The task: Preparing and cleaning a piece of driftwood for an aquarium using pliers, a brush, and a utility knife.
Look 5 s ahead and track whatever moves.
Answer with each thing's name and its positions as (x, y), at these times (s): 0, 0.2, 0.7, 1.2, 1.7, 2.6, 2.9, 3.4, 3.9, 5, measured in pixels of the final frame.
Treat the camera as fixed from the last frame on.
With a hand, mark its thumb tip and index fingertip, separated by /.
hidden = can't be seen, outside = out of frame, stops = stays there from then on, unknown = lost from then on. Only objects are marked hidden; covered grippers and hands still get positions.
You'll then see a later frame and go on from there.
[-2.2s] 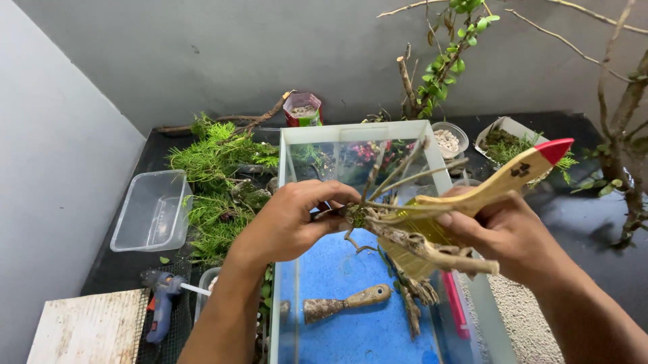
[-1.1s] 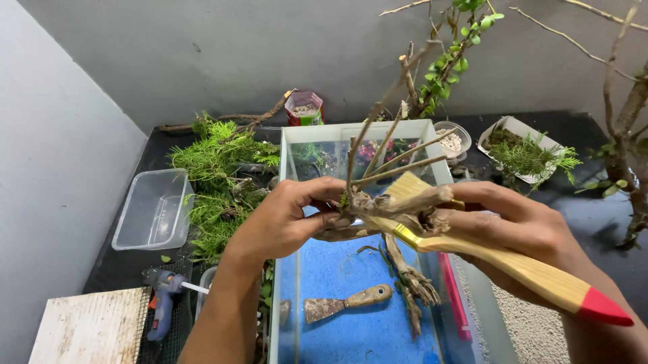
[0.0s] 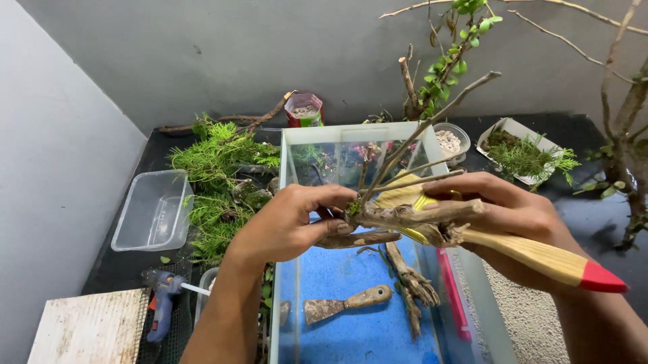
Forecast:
branched driftwood piece with twigs: (369, 214) (368, 212) (349, 228) (369, 235) (369, 226) (329, 212) (322, 188) (341, 226) (348, 211) (362, 211)
wooden paintbrush with red tip: (481, 238) (482, 225) (493, 190) (462, 203) (468, 197) (501, 175) (504, 173) (496, 185) (499, 194) (477, 228)
left hand: (350, 227)/(362, 204) (350, 228)/(360, 201) (344, 225)/(352, 202) (349, 233)/(361, 212) (350, 231)/(358, 211) (337, 214)/(342, 195) (336, 212)/(346, 196) (347, 221)/(357, 199) (346, 216)/(361, 197) (338, 223)/(355, 207)
right hand: (459, 233)/(439, 222) (469, 224)/(451, 204) (475, 201)/(462, 183) (431, 212)/(415, 209) (436, 208)/(421, 203) (493, 174)/(467, 176) (495, 172)/(466, 170) (489, 187)/(461, 178) (488, 192)/(457, 174) (446, 241)/(456, 209)

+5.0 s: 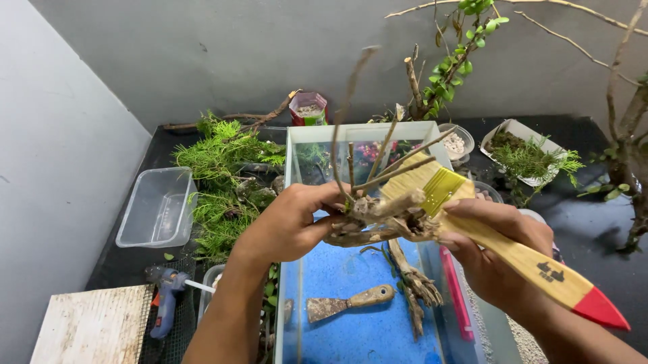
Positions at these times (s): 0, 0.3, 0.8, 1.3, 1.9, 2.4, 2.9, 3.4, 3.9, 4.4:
branched driftwood piece with twigs: (367, 210) (369, 210) (372, 210) (374, 209) (373, 220) (373, 222) (376, 221) (375, 223) (373, 208) (371, 210)
wooden paintbrush with red tip: (481, 229) (491, 223) (485, 225) (481, 213) (475, 207) (474, 209) (477, 208) (473, 203) (491, 213) (492, 218)
right hand: (451, 241)/(460, 209) (474, 225)/(470, 201) (457, 231)/(460, 199) (458, 211)/(465, 192) (458, 212)/(440, 204) (462, 214)/(443, 201) (460, 211)/(449, 198) (456, 206)/(441, 193) (483, 215)/(465, 205) (460, 217)/(459, 197)

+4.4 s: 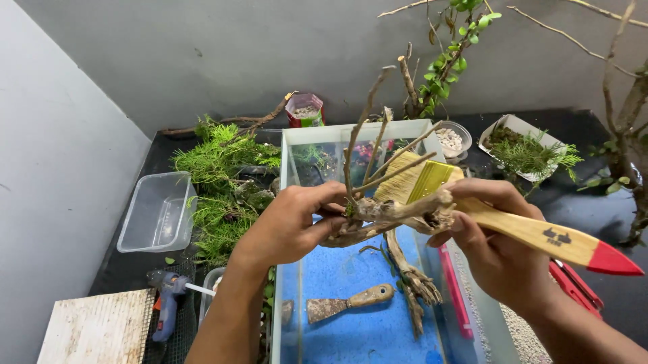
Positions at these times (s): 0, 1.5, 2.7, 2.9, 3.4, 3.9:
branched driftwood piece with twigs: (367, 209) (332, 199) (358, 195) (360, 184) stops
wooden paintbrush with red tip: (486, 215) (514, 182) (478, 226) (478, 243) (437, 264) (493, 227)
right hand: (455, 215)/(454, 195) (513, 180)/(487, 171) (475, 226)/(447, 228) (457, 250)/(435, 239) (405, 273)/(399, 244) (470, 232)/(479, 210)

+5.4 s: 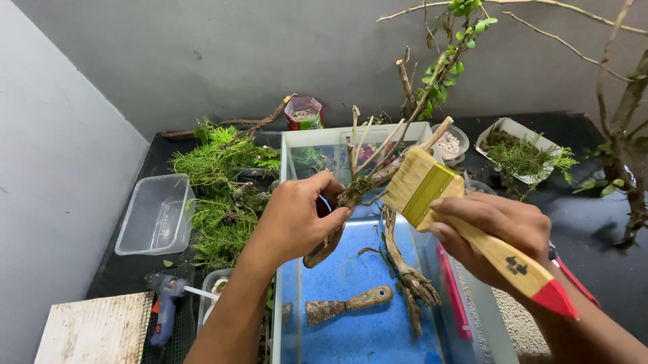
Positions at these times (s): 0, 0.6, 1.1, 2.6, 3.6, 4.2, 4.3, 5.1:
branched driftwood piece with twigs: (360, 188) (358, 190) (360, 184) (355, 184) (350, 169) (341, 169) (344, 169) (356, 166)
wooden paintbrush with red tip: (466, 224) (486, 198) (501, 215) (542, 164) (454, 235) (439, 233) (431, 224) (447, 258)
left hand: (347, 212)/(339, 202) (345, 210)/(340, 199) (345, 209)/(340, 198) (345, 206)/(344, 197) (348, 197)/(344, 183) (344, 196)/(325, 184) (346, 196)/(328, 183) (352, 192)/(334, 182)
right hand: (436, 227)/(439, 210) (461, 197)/(459, 186) (481, 216)/(480, 198) (533, 165)/(536, 149) (431, 243)/(427, 222) (414, 245)/(407, 227) (415, 234)/(405, 214) (424, 257)/(410, 257)

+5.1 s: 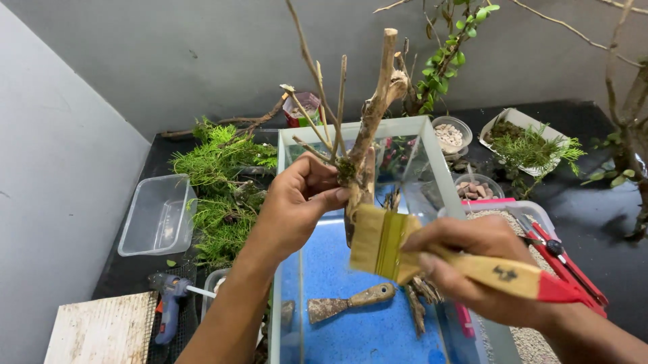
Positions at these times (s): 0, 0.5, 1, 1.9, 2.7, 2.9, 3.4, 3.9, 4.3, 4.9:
branched driftwood piece with twigs: (352, 166) (344, 162) (349, 167) (352, 167) (355, 168) (360, 172) (348, 168) (354, 167) (367, 167) (352, 154)
wooden paintbrush with red tip: (446, 260) (448, 252) (457, 226) (470, 202) (478, 219) (468, 200) (454, 190) (447, 203) (447, 229) (486, 215)
left hand: (349, 193)/(330, 182) (343, 186)/(329, 180) (346, 194)/(331, 188) (343, 193)/(338, 183) (348, 195)/(348, 181) (350, 198)/(352, 183) (339, 199)/(346, 182) (351, 198)/(362, 177) (371, 228)/(368, 200) (348, 202)/(364, 176)
right hand: (421, 259)/(407, 259) (421, 254)/(406, 243) (435, 228)/(422, 218) (451, 199)/(439, 195) (463, 213)/(446, 211) (443, 200)/(435, 191) (422, 202)/(414, 184) (407, 229)/(405, 212) (394, 255)/(400, 224) (471, 227)/(509, 155)

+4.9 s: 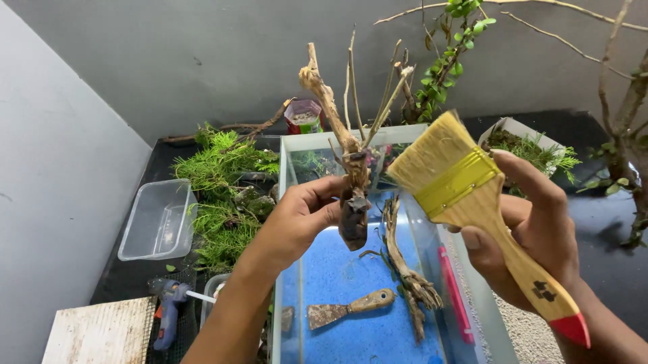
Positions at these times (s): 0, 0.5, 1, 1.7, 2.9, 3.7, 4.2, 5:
branched driftwood piece with twigs: (353, 160) (367, 164) (361, 162) (343, 159) (349, 165) (348, 171) (358, 169) (356, 166)
wooden paintbrush with red tip: (484, 220) (455, 243) (462, 233) (443, 289) (460, 279) (395, 291) (442, 279) (459, 260)
left hand: (349, 207)/(365, 182) (354, 219)/(372, 198) (352, 217)/(372, 198) (339, 193)/(356, 188) (353, 204)/(363, 191) (355, 204)/(353, 202) (355, 211)/(368, 203) (351, 209)/(368, 200)
right hand: (469, 232)/(505, 162) (444, 257)/(468, 185) (449, 244)/(448, 178) (428, 292)/(386, 260) (456, 282)/(425, 234) (391, 298)/(360, 258) (425, 278)/(387, 240) (440, 258)/(413, 221)

